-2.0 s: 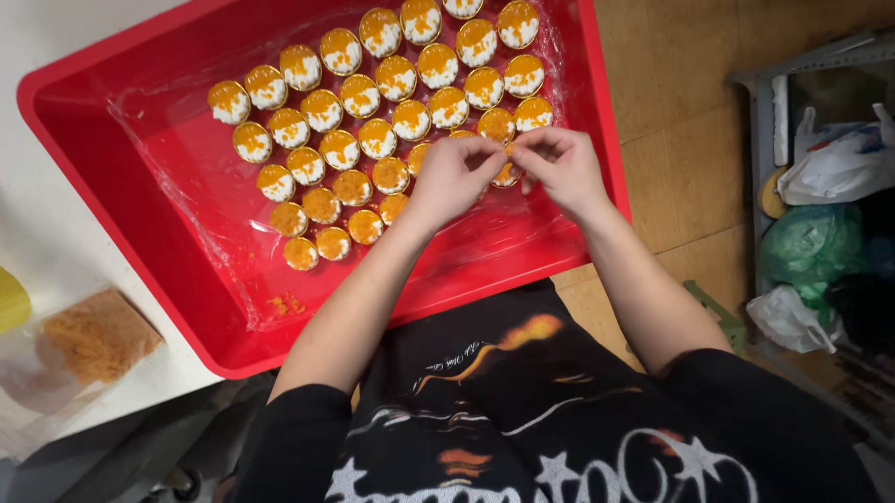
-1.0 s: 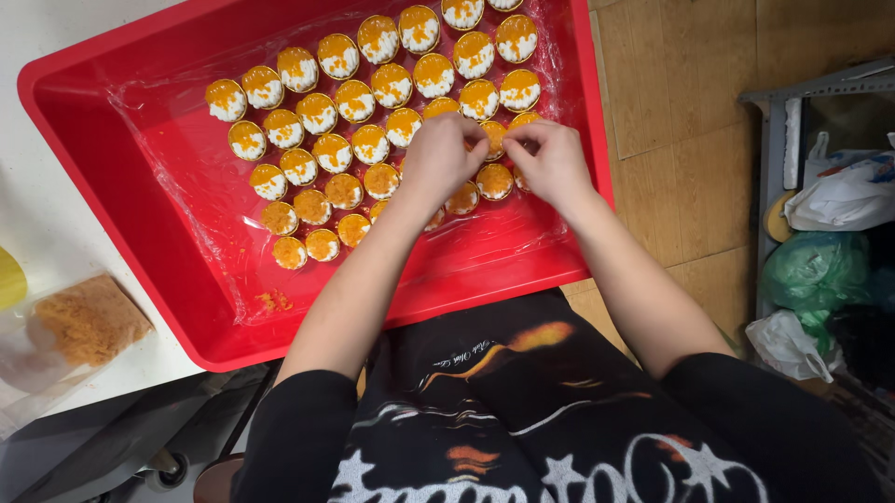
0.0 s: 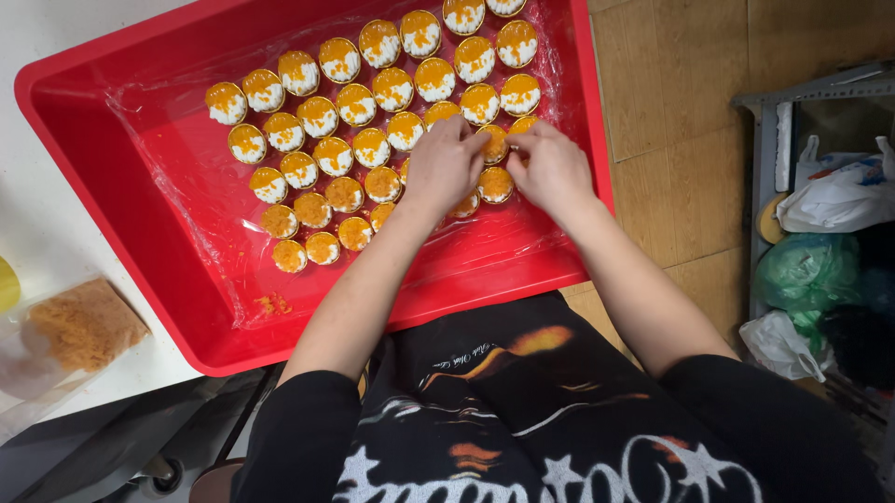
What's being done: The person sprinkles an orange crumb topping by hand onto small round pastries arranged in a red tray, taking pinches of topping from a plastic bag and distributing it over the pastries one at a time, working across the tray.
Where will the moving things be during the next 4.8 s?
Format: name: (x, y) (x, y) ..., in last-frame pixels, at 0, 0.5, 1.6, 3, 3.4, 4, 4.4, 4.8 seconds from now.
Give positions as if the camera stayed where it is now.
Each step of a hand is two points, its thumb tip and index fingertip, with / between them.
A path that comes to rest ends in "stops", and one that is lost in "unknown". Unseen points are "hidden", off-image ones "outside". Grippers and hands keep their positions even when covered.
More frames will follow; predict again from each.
small pinch of orange topping: (273, 303) (273, 303) hidden (283, 268) (289, 265) (303, 262) (317, 279) (366, 272)
left hand: (480, 154)/(486, 137) (452, 172)/(458, 149) (291, 262)/(289, 258) (297, 245)/(292, 230) (300, 244)/(296, 230) (312, 248)/(308, 239) (323, 265)/(322, 255) (370, 267)/(373, 250)
right hand: (513, 157)/(510, 141) (531, 168)/(528, 153) (355, 240)/(356, 226) (299, 241)/(297, 238) (304, 239)/(304, 233) (324, 239)/(324, 233) (337, 262)/(333, 252) (394, 257)/(390, 251)

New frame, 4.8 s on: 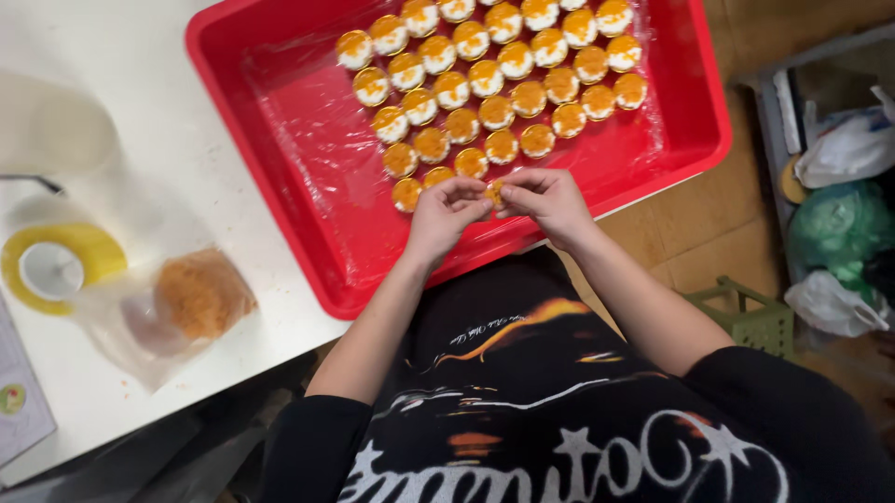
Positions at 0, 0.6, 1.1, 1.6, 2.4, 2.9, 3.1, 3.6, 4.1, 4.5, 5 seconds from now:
small pinch of orange topping: (494, 194) (614, 95) (623, 61) (616, 65) (617, 62) (621, 59) (619, 62) (619, 60) (619, 60) (619, 60) hidden
left hand: (485, 202)/(484, 188) (604, 98)/(602, 92) (606, 70)/(608, 65) (593, 73)/(601, 70) (602, 77)/(604, 68) (598, 84)/(599, 75) (598, 88)/(603, 73) (598, 94)/(607, 82) (601, 85)/(610, 74) (596, 88)/(607, 75) (437, 136)/(439, 113)
right hand: (508, 188)/(502, 185) (617, 95)/(611, 92) (622, 82)/(621, 65) (634, 92)/(636, 68) (615, 88)/(621, 89) (625, 74)/(629, 70) (623, 81)/(624, 79) (634, 92)/(633, 75) (627, 98)/(621, 81) (625, 100)/(624, 70) (621, 107)/(616, 80)

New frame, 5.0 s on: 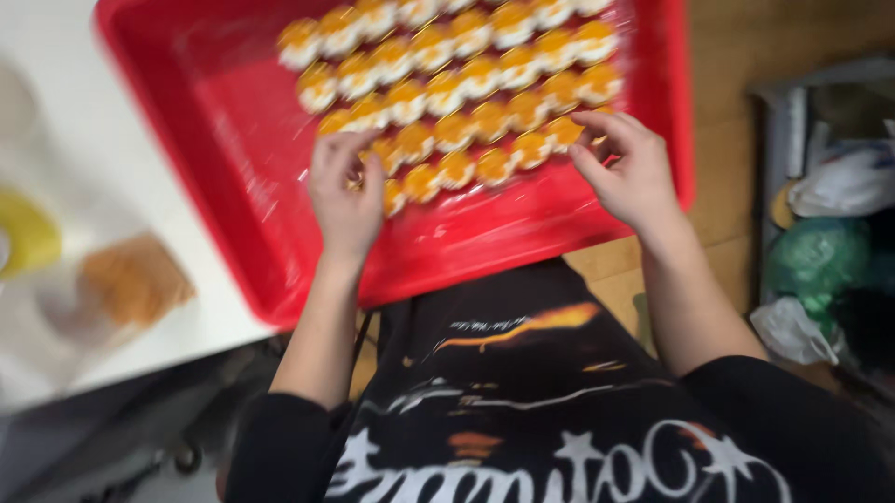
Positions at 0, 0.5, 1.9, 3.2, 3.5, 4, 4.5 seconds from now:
left hand: (375, 159)/(376, 136) (257, 251)/(242, 232) (228, 269)/(224, 258) (226, 273)/(220, 262) (227, 276)/(222, 265) (232, 277)/(228, 266) (241, 269)/(235, 257)
right hand: (576, 151)/(575, 120) (367, 257)/(367, 243) (337, 185)/(337, 182) (351, 225)/(351, 222) (349, 238)/(346, 231) (354, 240)/(358, 239) outside

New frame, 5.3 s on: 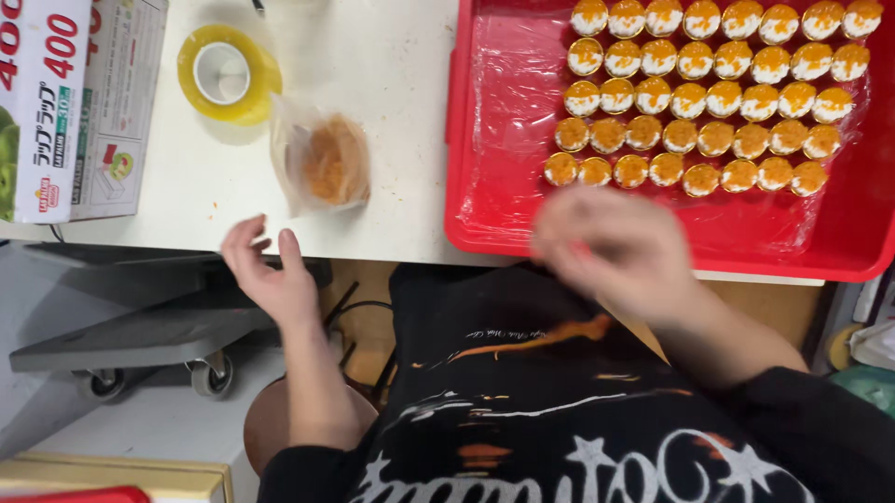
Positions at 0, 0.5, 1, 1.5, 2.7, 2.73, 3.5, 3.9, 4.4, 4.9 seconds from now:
clear plastic bag of orange topping: (323, 162) (324, 166) (334, 155) (358, 159) (359, 167) (359, 166) (342, 171) stops
clump of shredded orange topping: hidden hidden hidden hidden (347, 151) (351, 153) (498, 185) stops
left hand: (294, 233)/(264, 216) (340, 224)/(303, 92) (363, 203)/(288, 99) (377, 203)/(324, 105) (368, 203)/(324, 104) (369, 204)/(322, 105) (283, 277)/(249, 235) (493, 228)/(498, 203) (495, 200)/(496, 200) (564, 206)/(566, 200)
right hand: (559, 261)/(555, 259) (309, 168)/(301, 157) (364, 194)/(366, 185) (387, 197)/(374, 175) (363, 173)/(361, 162) (370, 175)/(367, 164) (525, 206)/(533, 192) (508, 197)/(511, 191) (533, 197)/(535, 195) (572, 203)/(569, 202)

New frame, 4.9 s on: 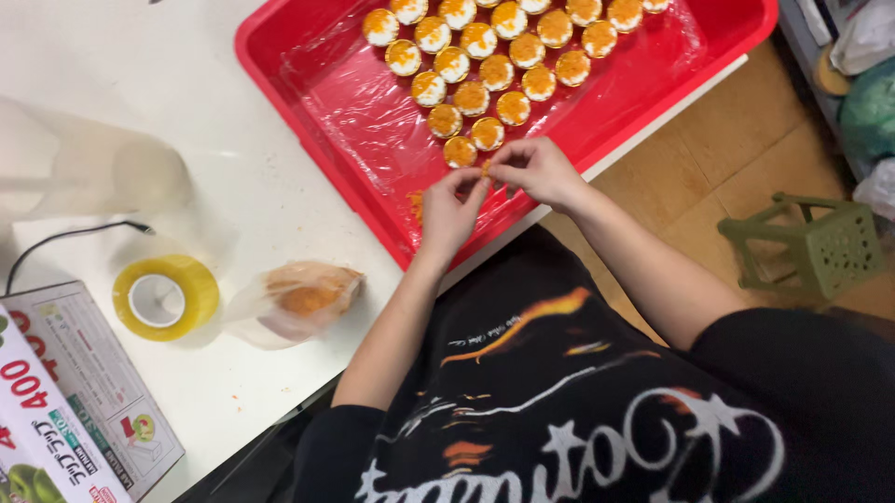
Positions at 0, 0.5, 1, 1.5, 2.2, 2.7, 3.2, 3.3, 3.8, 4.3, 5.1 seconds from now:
left hand: (487, 180)/(486, 173) (610, 49)/(604, 50) outside outside outside (598, 3)/(603, 2) outside outside outside outside outside
right hand: (492, 171)/(490, 172) (621, 43)/(618, 43) outside outside outside outside outside (646, 1)/(643, 0) outside outside outside

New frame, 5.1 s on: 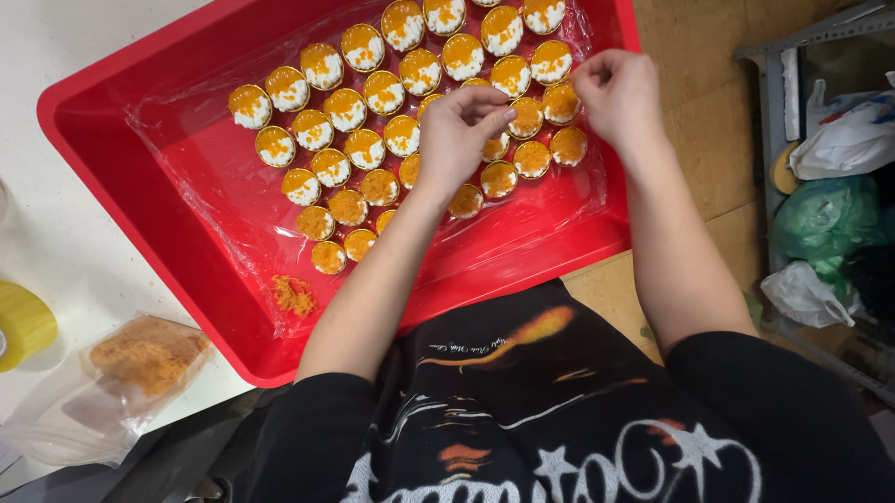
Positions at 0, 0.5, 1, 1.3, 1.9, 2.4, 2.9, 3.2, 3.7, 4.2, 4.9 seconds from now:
left hand: (510, 113)/(504, 102) (507, 118)/(501, 106) (516, 125)/(509, 112) (517, 125)/(511, 111) (518, 125)/(511, 113) (517, 125)/(510, 111) (515, 125)/(509, 112) (502, 120)/(501, 111) (500, 133)/(498, 125) (487, 126)/(488, 113) (443, 157)/(440, 136)
right hand: (581, 73)/(584, 77) (573, 65)/(578, 59) (554, 102)/(548, 89) (560, 86)/(561, 83) (553, 99)/(552, 97) (571, 61)/(575, 61) (588, 56)/(584, 46) (573, 53)/(569, 46) (563, 54)/(562, 53) (576, 53)/(570, 25) (463, 173)/(456, 160)

